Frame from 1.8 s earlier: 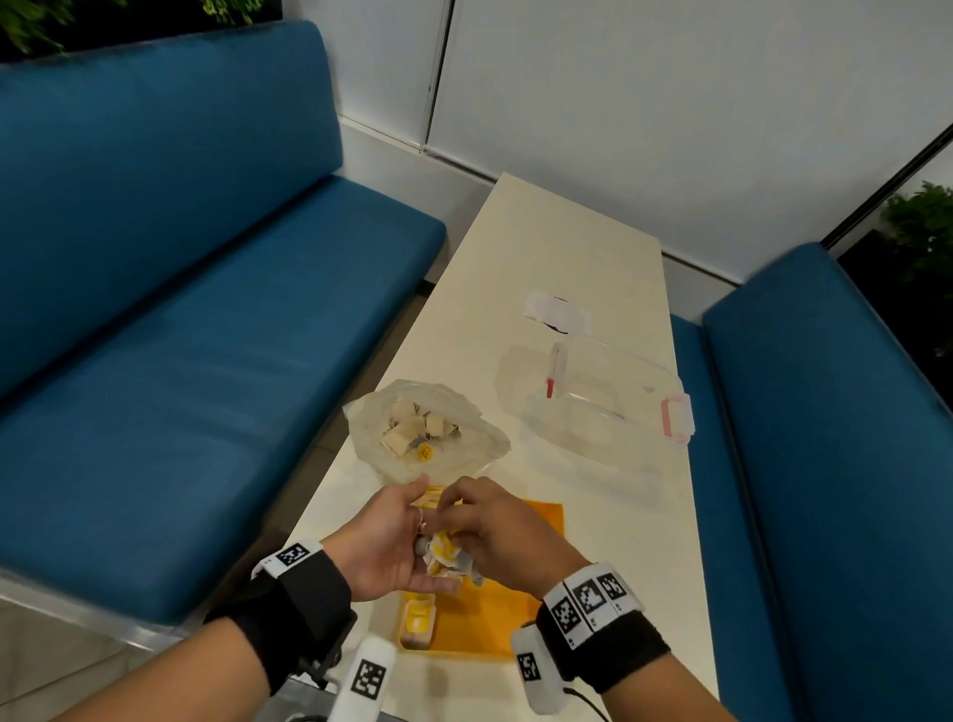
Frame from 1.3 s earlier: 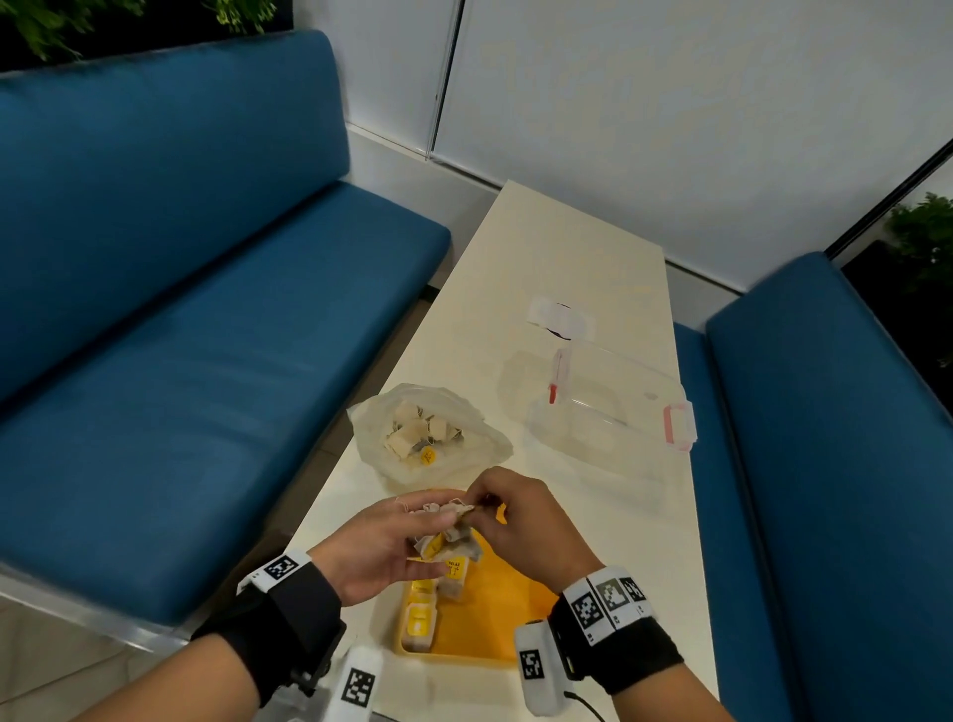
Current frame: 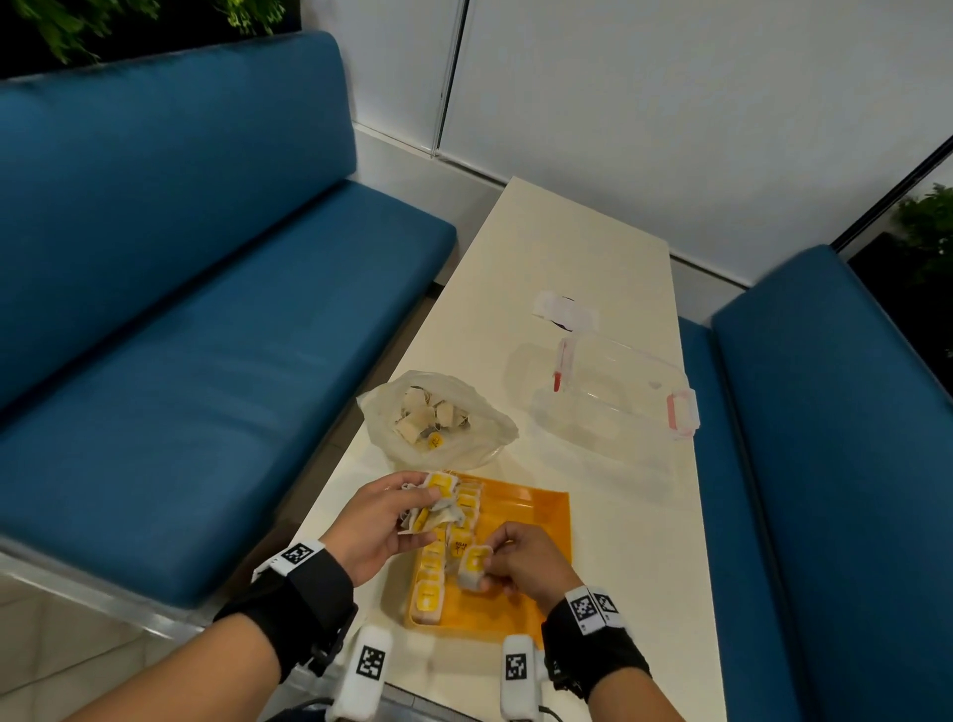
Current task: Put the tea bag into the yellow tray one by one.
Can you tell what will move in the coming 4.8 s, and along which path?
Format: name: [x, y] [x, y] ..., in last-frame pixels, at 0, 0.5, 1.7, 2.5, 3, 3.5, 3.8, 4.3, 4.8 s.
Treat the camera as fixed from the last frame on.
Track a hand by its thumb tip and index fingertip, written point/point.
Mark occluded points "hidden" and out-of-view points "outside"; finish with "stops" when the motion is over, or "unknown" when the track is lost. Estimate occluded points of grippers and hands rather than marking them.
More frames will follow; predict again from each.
bunch of tea bags: [430, 506] [432, 523] [436, 513] [431, 511] [430, 515] [429, 518] [428, 521] [428, 510] [414, 516]
yellow-tagged tea bag: hidden hidden [466, 510] [482, 544] [458, 577] stops
left hand: [442, 491]/[443, 482] [449, 507]/[446, 496] [458, 530]/[463, 500] [444, 506]/[450, 491] [448, 508]/[453, 495] [445, 507]/[453, 498] [439, 502]/[452, 498] [441, 520]/[451, 497] [426, 521]/[436, 496]
right hand: [485, 569]/[486, 555] [470, 575]/[476, 562] [472, 509]/[479, 510] [493, 548]/[499, 543] [465, 579]/[471, 571] [468, 571]/[470, 567] [467, 571]/[469, 564] [454, 546]/[442, 523] [480, 533]/[481, 528]

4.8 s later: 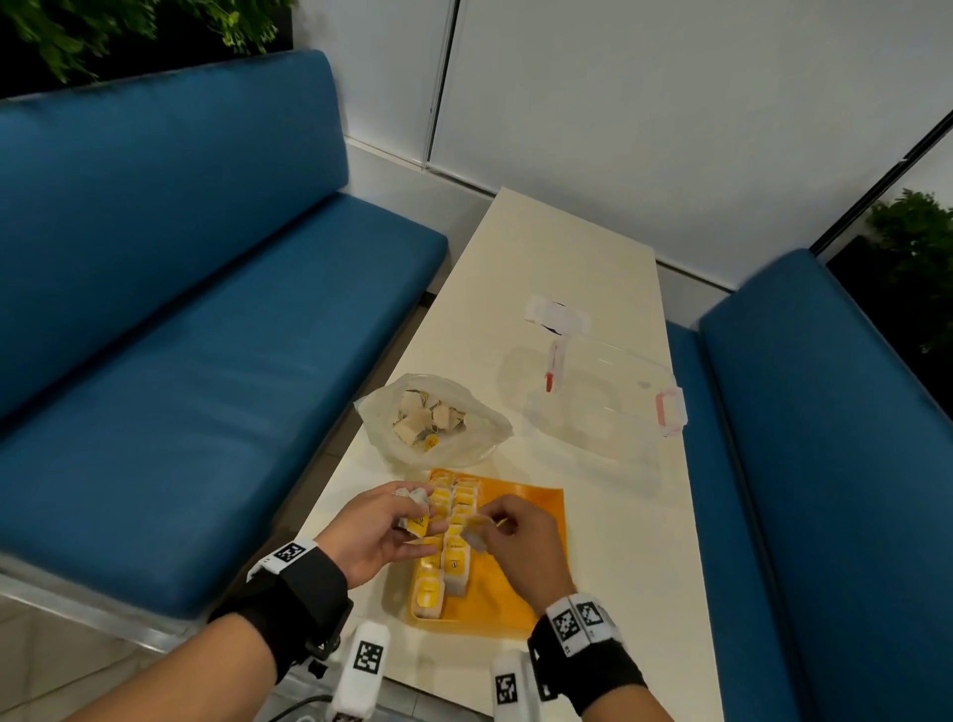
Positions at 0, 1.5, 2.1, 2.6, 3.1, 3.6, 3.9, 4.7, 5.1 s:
bunch of tea bags: [414, 512] [420, 524] [419, 522] [417, 522] [422, 512] [413, 501] [408, 494] [425, 509] [422, 505]
yellow-tagged tea bag: [476, 531] [455, 583] stops
yellow-tagged tea bag: hidden hidden hidden hidden hidden [447, 515] [449, 507] [458, 511] [461, 500]
left hand: [426, 517]/[435, 493] [431, 531]/[440, 508] [431, 530]/[440, 509] [426, 510]/[434, 495] [427, 495]/[438, 487] [436, 523]/[436, 489] [436, 518]/[432, 486] [453, 526]/[453, 505] [455, 511]/[449, 507]
right hand: [478, 527]/[479, 522] [458, 585]/[468, 567] [457, 578]/[469, 558] [449, 528]/[464, 536] [447, 515]/[448, 514] [456, 502]/[459, 507] [460, 504]/[466, 489] [466, 506]/[459, 502] [467, 507]/[473, 509]

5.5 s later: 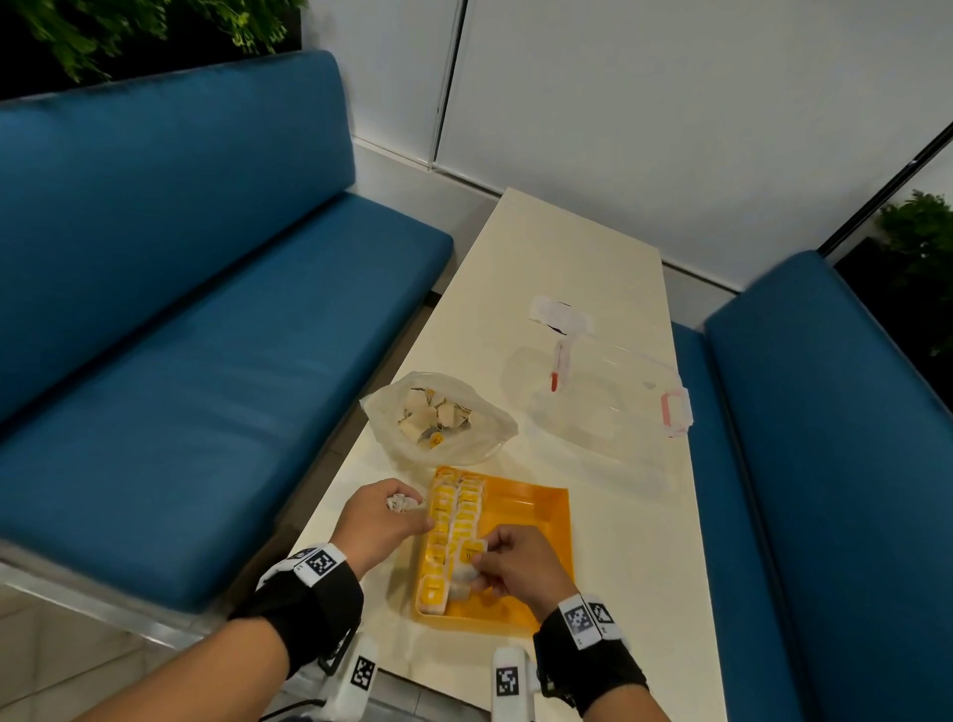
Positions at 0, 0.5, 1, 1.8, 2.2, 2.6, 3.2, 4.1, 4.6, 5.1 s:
bunch of tea bags: [402, 503] [402, 514] [402, 518] [401, 514] [422, 500] [435, 504] [433, 515] [439, 507] [410, 505] [403, 526]
yellow-tagged tea bag: [471, 557] [467, 580] [454, 591] [455, 586] [459, 585] [459, 585] [459, 585] [459, 585] [459, 585] hidden
yellow-tagged tea bag: hidden hidden hidden hidden hidden hidden [449, 506] [476, 512] [480, 538] [461, 601]
left hand: [434, 523]/[420, 507] [429, 536]/[418, 518] [430, 541]/[419, 524] [423, 531]/[423, 519] [427, 480]/[448, 479] [442, 479]/[466, 481] [443, 496]/[465, 495] [477, 515]/[474, 506] [449, 506]/[439, 509] [440, 545]/[422, 538]
right hand: [473, 560]/[480, 556] [477, 588]/[484, 577] [468, 589]/[472, 572] [460, 585]/[469, 571] [449, 505]/[458, 499] [431, 518]/[441, 493] [459, 508]/[450, 501] [479, 496]/[484, 495] [489, 538]/[493, 533] [468, 605]/[471, 588]

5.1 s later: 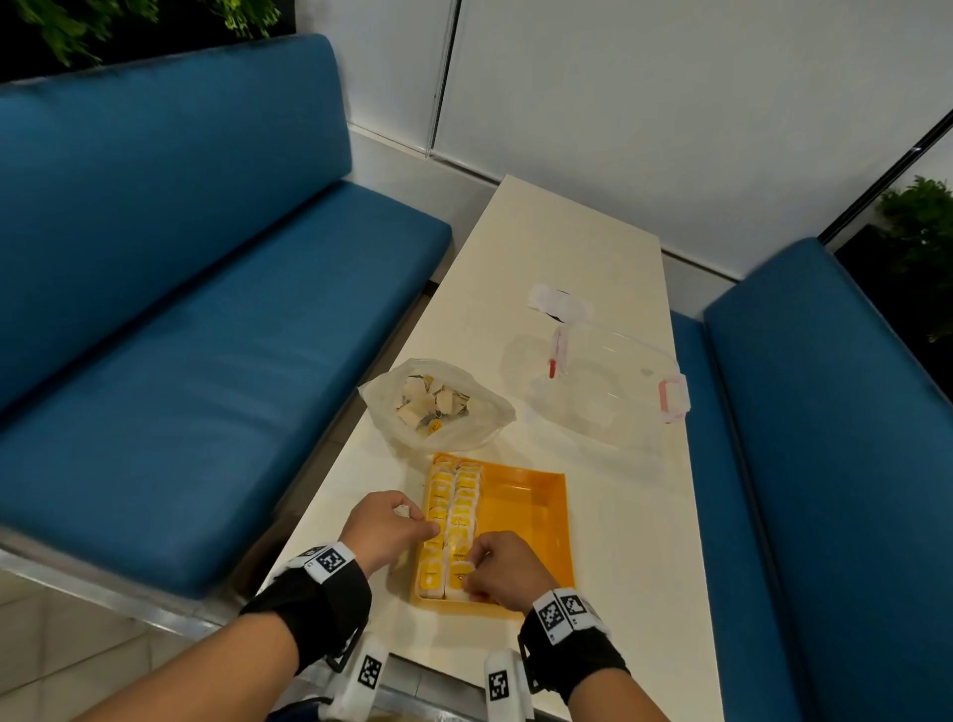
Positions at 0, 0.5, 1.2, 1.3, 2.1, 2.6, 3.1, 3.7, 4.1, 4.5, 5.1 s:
bunch of tea bags: [402, 511] [401, 513] [430, 498] [435, 496] [434, 494] [433, 496] hidden hidden hidden hidden [410, 504]
yellow-tagged tea bag: hidden hidden hidden hidden [460, 474] [474, 461] [506, 498] [483, 503] [480, 502] [479, 501] hidden
left hand: [439, 529]/[421, 522] [439, 529]/[420, 529] [432, 473]/[460, 477] [438, 470]/[468, 477] [456, 486]/[466, 457] [464, 475]/[465, 450] [434, 485]/[434, 486] [428, 541]/[424, 500] [428, 543]/[423, 501] [430, 542]/[423, 503] [411, 465]/[440, 480]
right hand: [467, 588]/[469, 571] [465, 589]/[475, 563] [449, 496]/[447, 478] [443, 505]/[441, 470] [474, 471]/[473, 466] [485, 461]/[484, 451] [518, 478]/[506, 479] [498, 489]/[493, 493] [489, 492]/[492, 494] [492, 491]/[497, 489] [484, 483]/[480, 473]

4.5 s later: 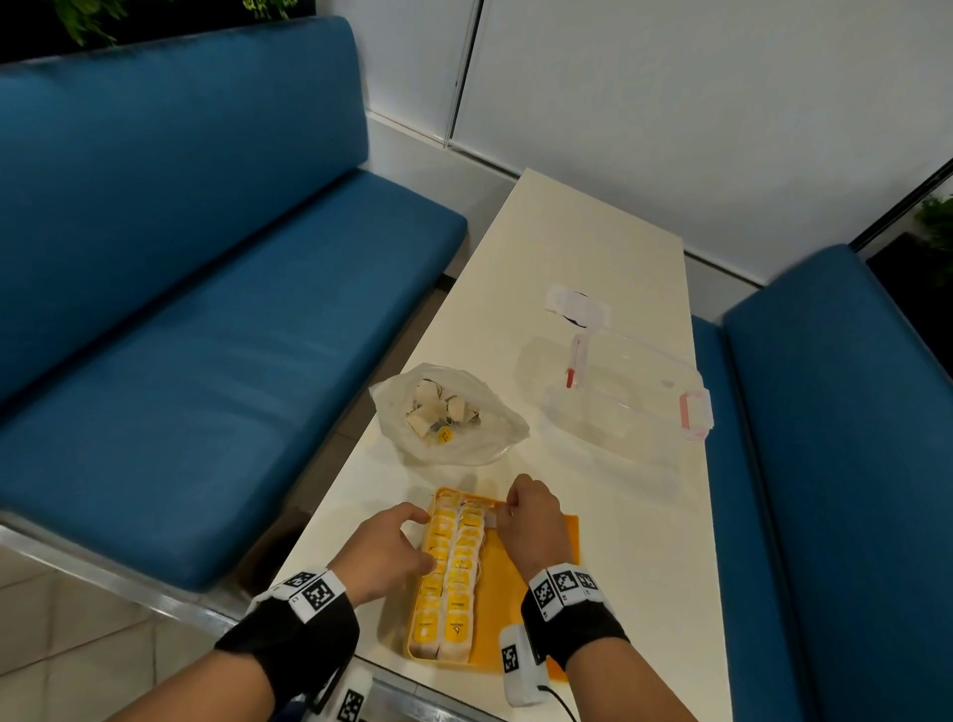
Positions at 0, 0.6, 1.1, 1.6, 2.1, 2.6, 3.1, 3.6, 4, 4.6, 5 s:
bunch of tea bags: hidden [419, 520] [452, 518] hidden hidden hidden hidden hidden hidden hidden hidden
yellow-tagged tea bag: hidden hidden hidden [462, 533] [478, 517] [487, 522] [506, 523] [497, 551] [498, 529] stops
yellow-tagged tea bag: hidden hidden hidden hidden [440, 502] hidden hidden hidden hidden hidden [407, 523]
left hand: [438, 559]/[431, 516] [421, 480]/[451, 495] [453, 497]/[485, 499] [469, 507]/[472, 499] [473, 542]/[473, 491] [490, 532]/[488, 518] [469, 516]/[466, 509] [440, 535]/[430, 507] [442, 536]/[432, 509] [443, 538]/[433, 510] [419, 505]/[431, 491]
right hand: [504, 507]/[509, 505] [497, 500]/[493, 491] [467, 527]/[458, 508] [481, 525]/[472, 519] [492, 524]/[497, 518] [501, 521]/[498, 513] [519, 535]/[520, 535] [511, 552]/[511, 549] [506, 537]/[507, 532] [497, 524]/[502, 527] [513, 524]/[518, 518]

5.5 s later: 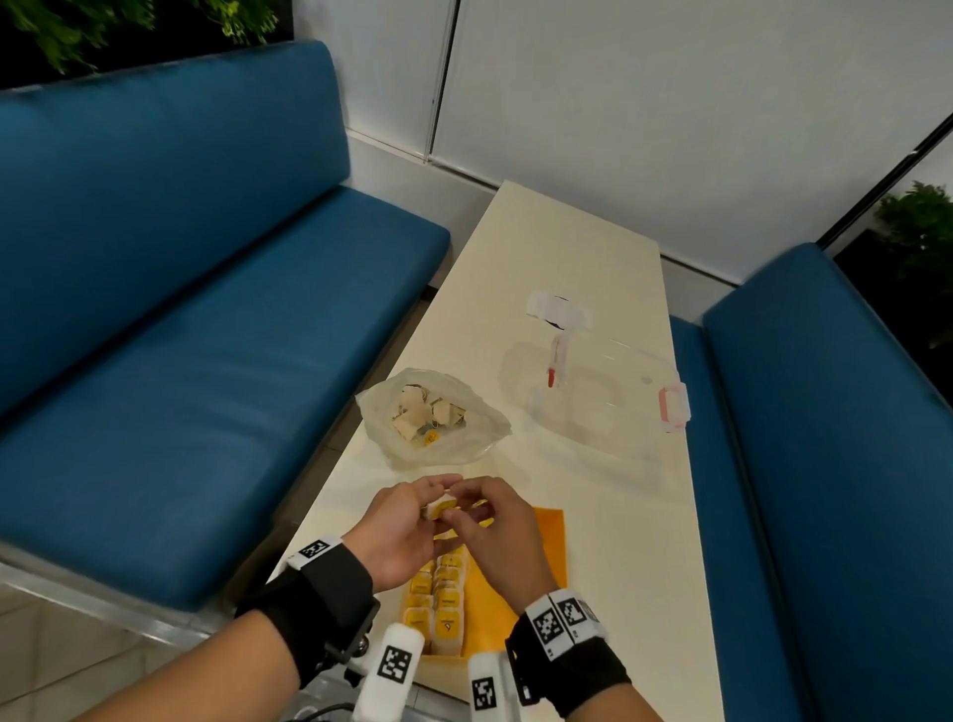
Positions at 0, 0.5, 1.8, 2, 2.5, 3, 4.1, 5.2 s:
yellow-tagged tea bag: [439, 508] [459, 503] [485, 545] [486, 537] [481, 532] stops
translucent plastic bag of tea bags: [432, 417] [432, 417] [432, 417] [432, 417] [432, 417] [438, 421] [460, 416] [456, 412]
left hand: [439, 491]/[461, 484] [451, 479]/[474, 472] [426, 522]/[428, 491] [426, 522]/[430, 492] [429, 521]/[423, 489] [429, 415]/[442, 414] [477, 430]/[471, 416] [482, 408]/[479, 413]
right hand: [448, 513]/[451, 494] [469, 505]/[476, 490] [496, 552]/[492, 542] [497, 540]/[493, 535] [487, 522]/[490, 522] [484, 418]/[489, 416] [513, 413]/[505, 413] [512, 403]/[505, 405]

